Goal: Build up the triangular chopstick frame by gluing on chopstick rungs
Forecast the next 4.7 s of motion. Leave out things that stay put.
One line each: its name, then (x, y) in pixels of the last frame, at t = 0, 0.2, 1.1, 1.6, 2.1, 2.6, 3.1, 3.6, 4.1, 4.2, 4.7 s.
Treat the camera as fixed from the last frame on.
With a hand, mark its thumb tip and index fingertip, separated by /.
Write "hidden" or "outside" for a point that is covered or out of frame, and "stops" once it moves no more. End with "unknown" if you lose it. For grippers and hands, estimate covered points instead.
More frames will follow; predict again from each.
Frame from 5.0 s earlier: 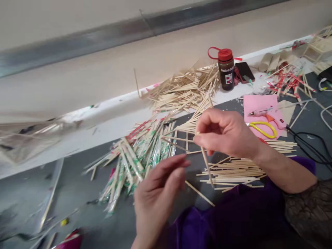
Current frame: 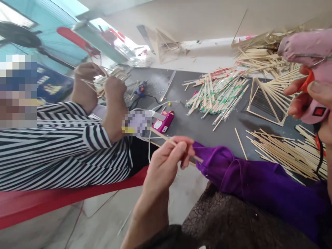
bare wooden chopstick: (175, 144) (211, 95) (273, 92) stops
pink hot glue gun: (314, 59) (326, 52) outside outside outside outside outside outside outside outside outside
left hand: (189, 143)/(193, 143) (221, 84)/(229, 81) (285, 80)/(289, 84) (285, 82)/(286, 86) (284, 83)/(287, 87) (284, 84)/(286, 87) (285, 83)/(289, 85) (284, 82)/(288, 86) (285, 83)/(288, 87) (284, 82)/(288, 86) (283, 81)/(286, 85)
right hand: (307, 87)/(301, 93) (316, 86)/(303, 89) outside/(319, 84) outside/(315, 93) (331, 76)/(315, 103) (328, 77)/(317, 107) (327, 76)/(318, 108) (318, 81)/(316, 108) (319, 79)/(315, 106) stops

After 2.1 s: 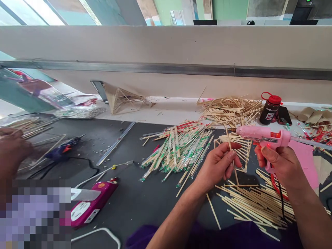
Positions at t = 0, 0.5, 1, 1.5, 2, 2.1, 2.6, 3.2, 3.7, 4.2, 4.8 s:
bare wooden chopstick: (232, 156) (232, 156) (232, 156) (232, 156) (233, 157) (232, 156) (232, 156) (182, 135) stops
pink hot glue gun: (267, 138) (266, 138) (266, 138) (264, 138) (263, 137) (263, 137) (263, 138) (259, 146) (254, 148) (250, 149) (250, 148)
left hand: (237, 151)/(241, 149) (237, 151)/(240, 149) (237, 151)/(242, 147) (237, 150)/(241, 148) (238, 150)/(241, 149) (237, 150)/(241, 148) (236, 149)/(240, 148) (182, 128)/(184, 130) stops
right hand: (260, 148)/(260, 163) (259, 148)/(262, 165) (259, 147)/(263, 166) (256, 149)/(262, 166) (255, 149)/(260, 165) (256, 150)/(261, 165) (255, 149)/(260, 165) (253, 158)/(254, 167) (248, 161)/(252, 172) (245, 162)/(256, 175) (245, 161)/(256, 173)

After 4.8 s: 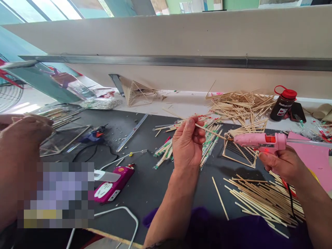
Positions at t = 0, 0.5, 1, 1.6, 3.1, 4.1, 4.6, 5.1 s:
bare wooden chopstick: (195, 124) (194, 124) (194, 125) (195, 125) (208, 125) (228, 135) (249, 152) (251, 151)
pink hot glue gun: (263, 142) (263, 141) (263, 141) (264, 141) (283, 120) (309, 142) (307, 145) (307, 145)
left hand: (194, 117)/(197, 119) (193, 118)/(195, 119) (194, 117)/(196, 120) (195, 119)/(197, 119) (210, 115)/(207, 120) (228, 127)/(225, 128) (256, 148)/(252, 150) (261, 155)/(255, 162)
right hand: (257, 155)/(268, 168) (257, 154)/(268, 169) (257, 153)/(266, 168) (258, 153)/(266, 168) (287, 124)/(277, 122) (306, 147)/(306, 146) (289, 155)/(286, 154) (257, 149)/(257, 155)

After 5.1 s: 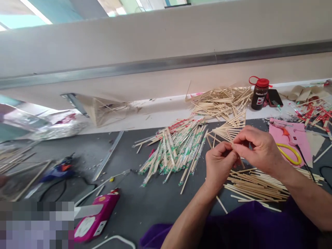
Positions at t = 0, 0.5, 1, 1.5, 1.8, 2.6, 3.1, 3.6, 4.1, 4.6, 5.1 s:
bare wooden chopstick: (232, 147) (225, 144) (221, 144) (220, 145) (220, 145) (220, 146) (220, 146) (219, 146) (215, 148) stops
left hand: (241, 149)/(238, 156) (198, 142)/(193, 133) (211, 142)/(208, 132) (211, 141)/(209, 133) (211, 141)/(209, 132) (211, 141)/(209, 133) (211, 141)/(208, 133) (210, 142)/(208, 134) (208, 143)/(204, 135) stops
right hand: (237, 145)/(237, 150) (233, 134)/(232, 139) (228, 137)/(228, 143) (226, 138)/(226, 142) (223, 137)/(223, 141) (224, 139)/(224, 143) (224, 139)/(223, 142) (224, 139)/(221, 143) (218, 143)/(216, 145) stops

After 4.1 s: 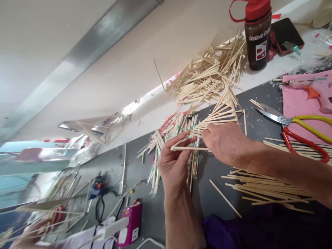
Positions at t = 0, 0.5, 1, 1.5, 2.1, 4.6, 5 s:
bare wooden chopstick: (206, 149) (206, 148) (207, 149) (209, 150) (209, 149) (205, 142) (208, 142)
left hand: (192, 146)/(184, 137) (191, 146)/(183, 138) (192, 146)/(184, 137) (193, 146)/(185, 138) (196, 147)/(185, 135) (238, 148)/(235, 151) (238, 146)/(234, 149)
right hand: (208, 141)/(208, 141) (210, 140)/(208, 141) (210, 140)/(209, 141) (211, 141)/(209, 142) (211, 139)/(209, 141) (211, 135)/(211, 137) (213, 131)/(217, 133)

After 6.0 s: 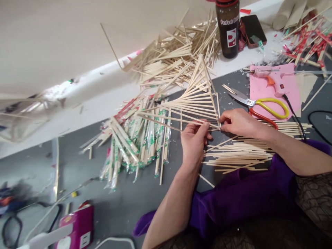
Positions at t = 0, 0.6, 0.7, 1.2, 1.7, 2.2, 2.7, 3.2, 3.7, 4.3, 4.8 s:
left hand: (210, 123)/(207, 122) (209, 122)/(207, 122) (209, 122)/(207, 122) (209, 121)/(208, 121) (207, 120)/(206, 120) (205, 119)/(204, 120) stops
right hand: (223, 126)/(220, 126) (220, 124)/(222, 127) (221, 124)/(224, 126) (222, 119)/(222, 124) (221, 123)/(218, 131) (219, 126)/(217, 130) stops

